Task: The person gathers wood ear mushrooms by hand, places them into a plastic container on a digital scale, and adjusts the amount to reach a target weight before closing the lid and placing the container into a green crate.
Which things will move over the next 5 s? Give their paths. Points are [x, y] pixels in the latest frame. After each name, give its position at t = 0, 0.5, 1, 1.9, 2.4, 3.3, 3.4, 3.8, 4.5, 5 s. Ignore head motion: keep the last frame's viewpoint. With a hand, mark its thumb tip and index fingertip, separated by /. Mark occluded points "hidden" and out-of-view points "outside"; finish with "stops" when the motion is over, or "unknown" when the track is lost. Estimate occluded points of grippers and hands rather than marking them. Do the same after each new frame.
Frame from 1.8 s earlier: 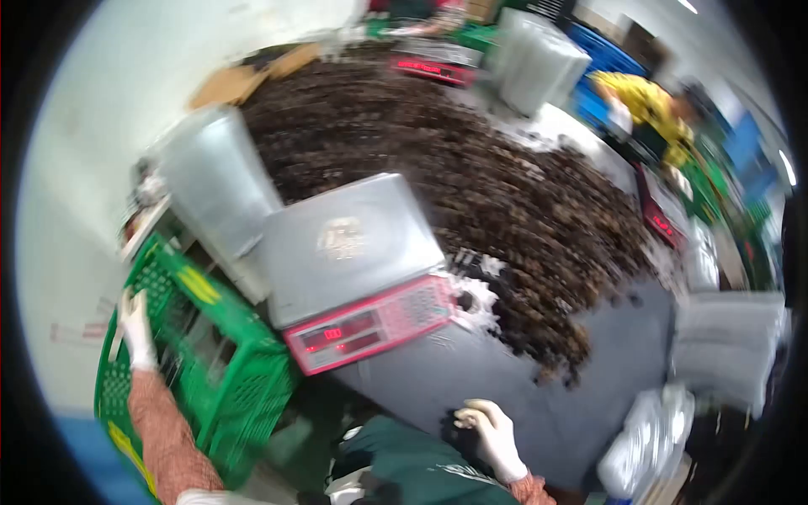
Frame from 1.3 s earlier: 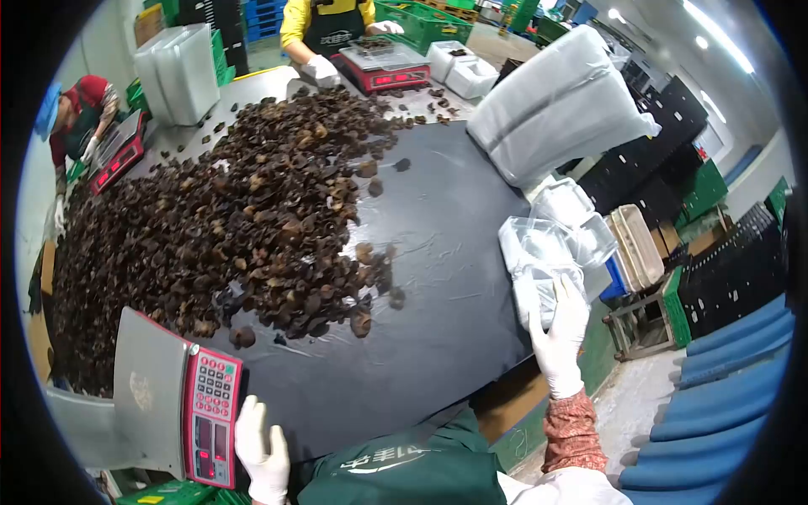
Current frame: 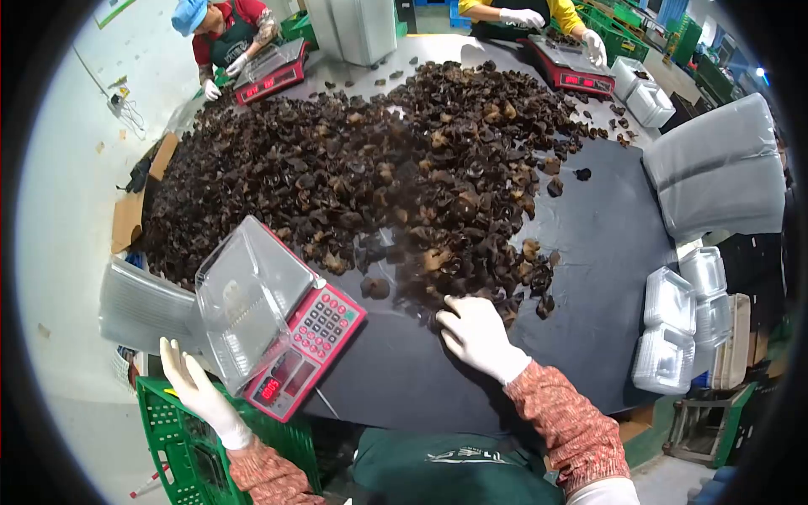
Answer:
left hand: [192, 357]/[169, 340] [389, 370]/[380, 344] [392, 369]/[386, 347] [393, 370]/[390, 348] [395, 369]/[392, 348] [409, 363]/[407, 345] [414, 356]/[414, 343] [415, 356]/[414, 348] [412, 350]/[410, 346] [482, 393]/[488, 385]
right hand: [449, 335]/[442, 315] [579, 304]/[588, 278] [459, 307]/[450, 290] [517, 378]/[518, 358] [455, 391]/[449, 371] [579, 430]/[583, 410] [568, 420]/[573, 397] [468, 349]/[465, 342] [455, 354]/[456, 348] [485, 358]/[474, 352]

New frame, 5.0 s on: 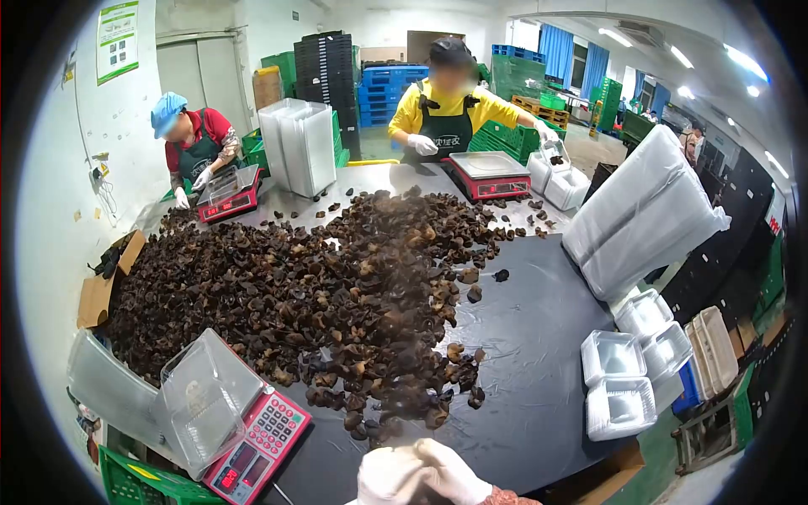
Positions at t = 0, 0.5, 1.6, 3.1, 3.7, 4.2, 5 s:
handful of dark wood ear mushrooms: hidden hidden hidden [397, 436] [389, 457] [388, 459] [396, 459]
left hand: [416, 469]/[417, 460] [382, 472]/[377, 451] [391, 494]/[385, 474] [370, 432]/[356, 406] [355, 464]/[344, 443] [346, 454]/[335, 434] [343, 453]/[336, 436]
right hand: [422, 446]/[412, 442] [543, 488]/[544, 490] outside/[409, 493] [433, 416]/[438, 386] [405, 451]/[399, 432] [385, 452]/[380, 438] [423, 417]/[421, 414]

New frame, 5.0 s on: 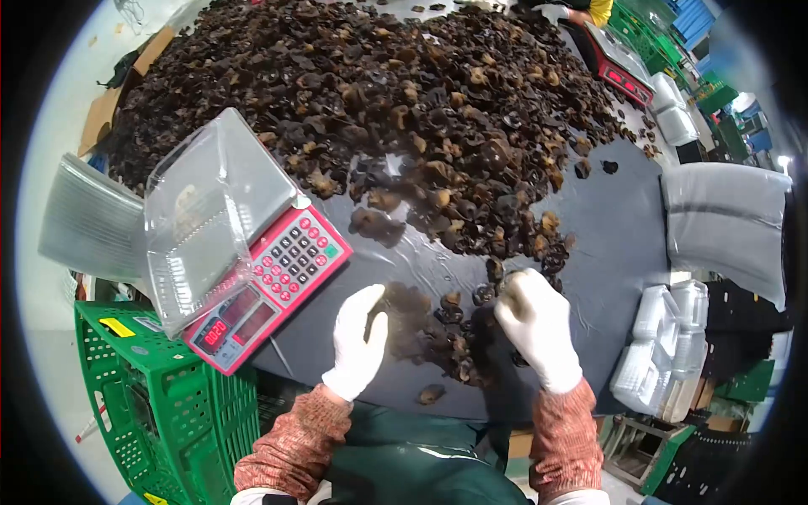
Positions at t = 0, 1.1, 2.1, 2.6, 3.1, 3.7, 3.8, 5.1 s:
small brown mushroom piece: hidden hidden hidden hidden [547, 255] [556, 276] [572, 350] hidden
right hand: [509, 302]/[512, 298] [536, 323]/[539, 319] [575, 412]/[580, 395] [496, 356]/[502, 329] [490, 349]/[490, 318] [555, 286]/[560, 278] [569, 354]/[575, 344] [568, 259]/[570, 252]

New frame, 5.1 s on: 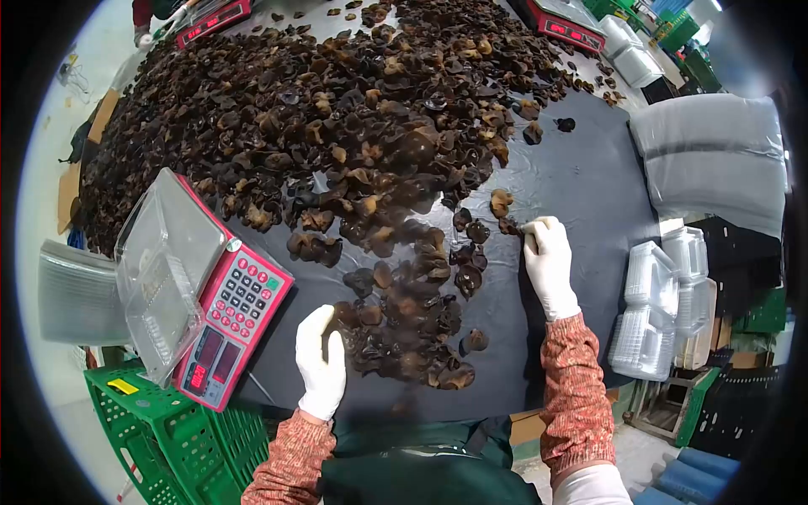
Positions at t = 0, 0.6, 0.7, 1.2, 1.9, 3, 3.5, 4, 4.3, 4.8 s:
handful of dark wood ear mushrooms: [404, 337] [404, 337] [404, 337] [404, 337] [409, 338] [409, 346] [409, 346] [406, 345] [393, 320] [303, 322]
right hand: [529, 237]/[529, 229] [562, 396]/[566, 374] [536, 370]/[537, 350] [417, 276]/[425, 271] [475, 343]/[475, 316] [571, 389]/[569, 377] [560, 412]/[568, 399] [415, 389]/[438, 313] [408, 346]/[401, 288] [307, 341]/[296, 286]

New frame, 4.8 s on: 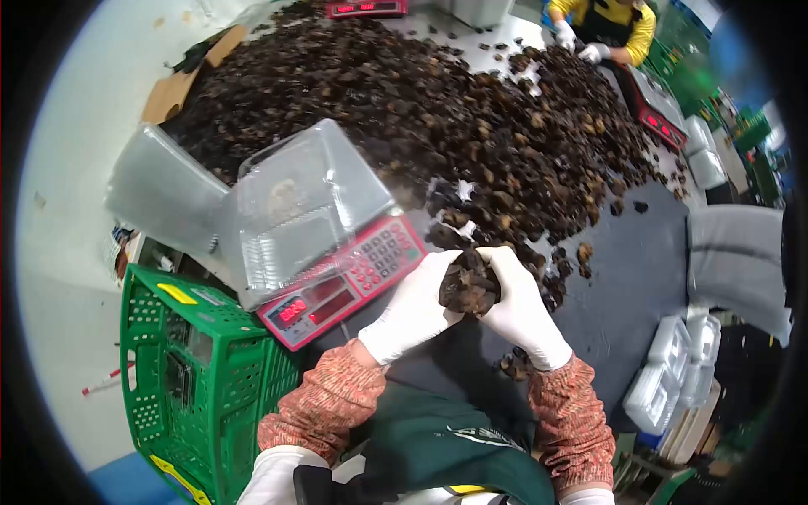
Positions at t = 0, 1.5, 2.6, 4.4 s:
handful of dark wood ear mushrooms: [468, 284] [290, 243] [301, 239] [301, 239]
left hand: [469, 306]/[464, 253] [269, 290]/[255, 273] [286, 289]/[269, 271] [312, 315]/[311, 298]
right hand: [460, 300]/[473, 257] [310, 246]/[295, 207] [412, 286]/[406, 258] [575, 457]/[578, 452]

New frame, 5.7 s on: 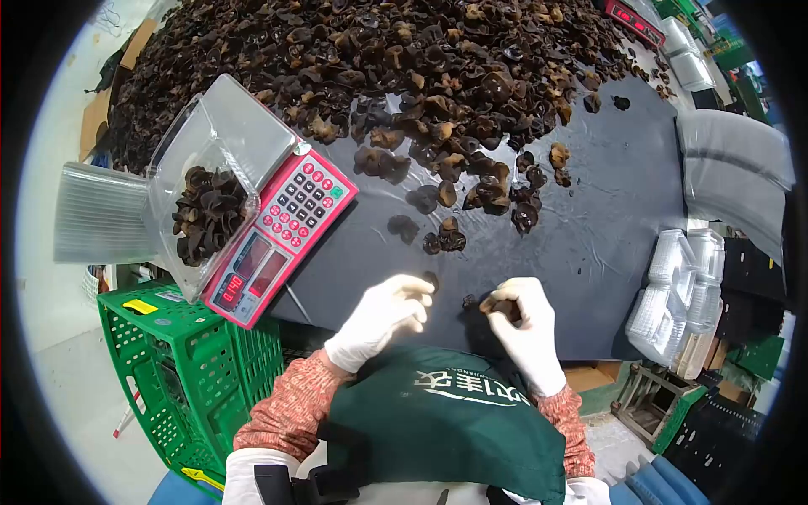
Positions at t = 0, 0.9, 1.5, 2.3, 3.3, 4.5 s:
small dark mushroom piece: [429, 282] [427, 283] [387, 249] hidden hidden hidden
left hand: [416, 302]/[426, 293] [423, 289]/[424, 276] [388, 252]/[387, 237] [138, 271]/[136, 253] [166, 277]/[163, 253] [156, 302]/[149, 282]
right hand: [496, 312]/[495, 300] [460, 236]/[462, 225] [455, 241]/[452, 226] [369, 218]/[353, 178] [561, 392]/[577, 391] [557, 218]/[557, 201]

